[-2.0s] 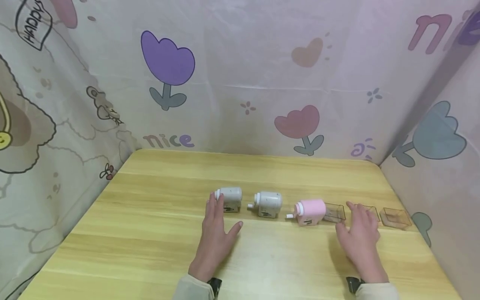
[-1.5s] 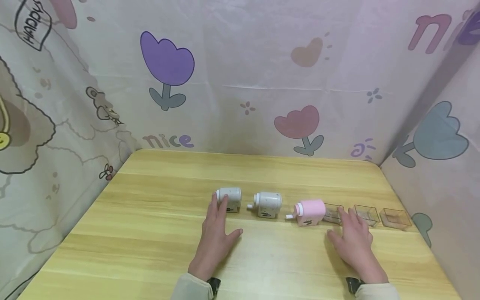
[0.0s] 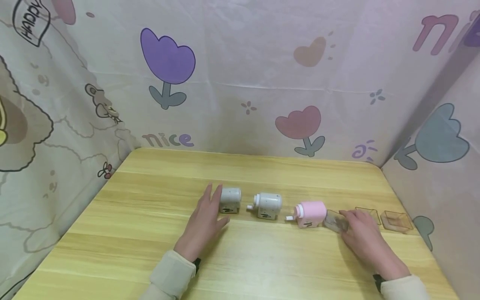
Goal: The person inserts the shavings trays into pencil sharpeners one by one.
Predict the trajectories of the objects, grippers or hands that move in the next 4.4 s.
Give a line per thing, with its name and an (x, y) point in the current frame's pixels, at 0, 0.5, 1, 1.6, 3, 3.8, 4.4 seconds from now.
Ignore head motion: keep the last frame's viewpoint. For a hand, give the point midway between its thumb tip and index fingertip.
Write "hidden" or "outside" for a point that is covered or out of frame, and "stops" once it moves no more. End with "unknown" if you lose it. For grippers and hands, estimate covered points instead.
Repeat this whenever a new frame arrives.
gray pencil sharpener: (230, 199) (230, 199) (231, 199) (230, 199) (250, 230) stops
clear gray shavings tray: (336, 222) (328, 242) (299, 240) (294, 239) (293, 240) (289, 240) (284, 240)
left hand: (219, 205) (223, 217) (225, 208) (222, 199) (241, 230) (243, 232) (244, 235)
right hand: (339, 224) (329, 245) (302, 243) (295, 240) (294, 243) (290, 243) (285, 242)

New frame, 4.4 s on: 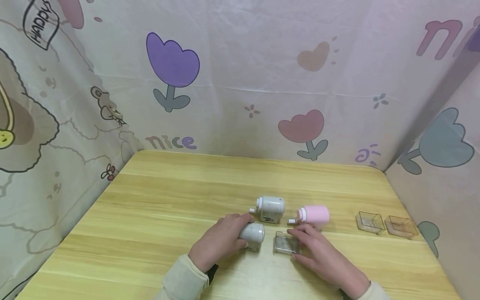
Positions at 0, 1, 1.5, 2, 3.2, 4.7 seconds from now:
clear gray shavings tray: (287, 243) (277, 243) (273, 244) (273, 244) (270, 244) (268, 244)
right hand: (288, 246) (278, 247) (274, 248) (273, 248) (268, 247) (266, 248)

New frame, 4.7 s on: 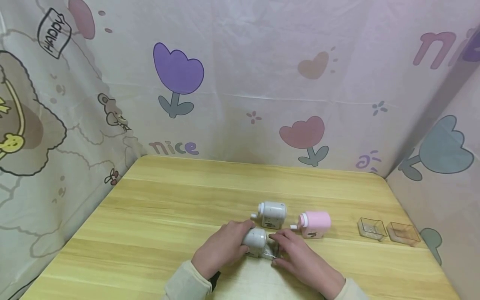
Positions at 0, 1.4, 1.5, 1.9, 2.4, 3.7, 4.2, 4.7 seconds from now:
right hand: (268, 252) (263, 251) (263, 251) (262, 251) (261, 250) (260, 245) stops

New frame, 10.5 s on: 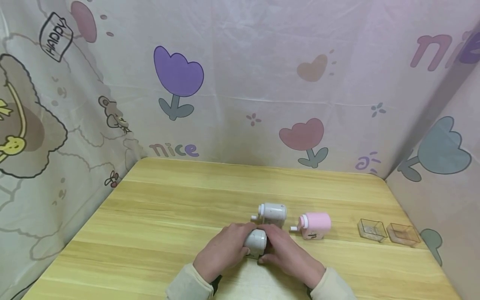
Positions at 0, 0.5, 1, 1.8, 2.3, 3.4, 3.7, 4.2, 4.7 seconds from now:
gray pencil sharpener: (256, 243) (256, 243) (248, 234) (237, 224) stops
clear gray shavings tray: (372, 230) (372, 230) (372, 230) (372, 230) (372, 230) (364, 236) (361, 242) (360, 253) (339, 268)
left hand: (249, 245) (249, 245) (239, 238) (231, 215) (253, 259) stops
right hand: (252, 247) (252, 247) (260, 246) (353, 224) (366, 231) (367, 241) (365, 247) (361, 259) (344, 275)

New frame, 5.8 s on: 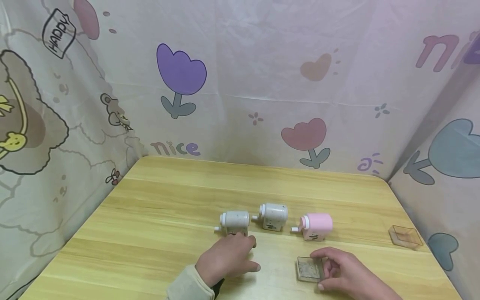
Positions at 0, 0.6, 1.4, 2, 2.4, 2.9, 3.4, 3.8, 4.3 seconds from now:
gray pencil sharpener: (273, 217) (273, 217) (277, 215) (279, 222) (278, 240) (280, 248) stops
clear gray shavings tray: (310, 269) (309, 266) (309, 266) (309, 266) (309, 265) (309, 265) (309, 265) (309, 265) (307, 260)
left hand: (252, 263) (268, 238) (270, 216) (271, 221) (268, 236) (269, 247) stops

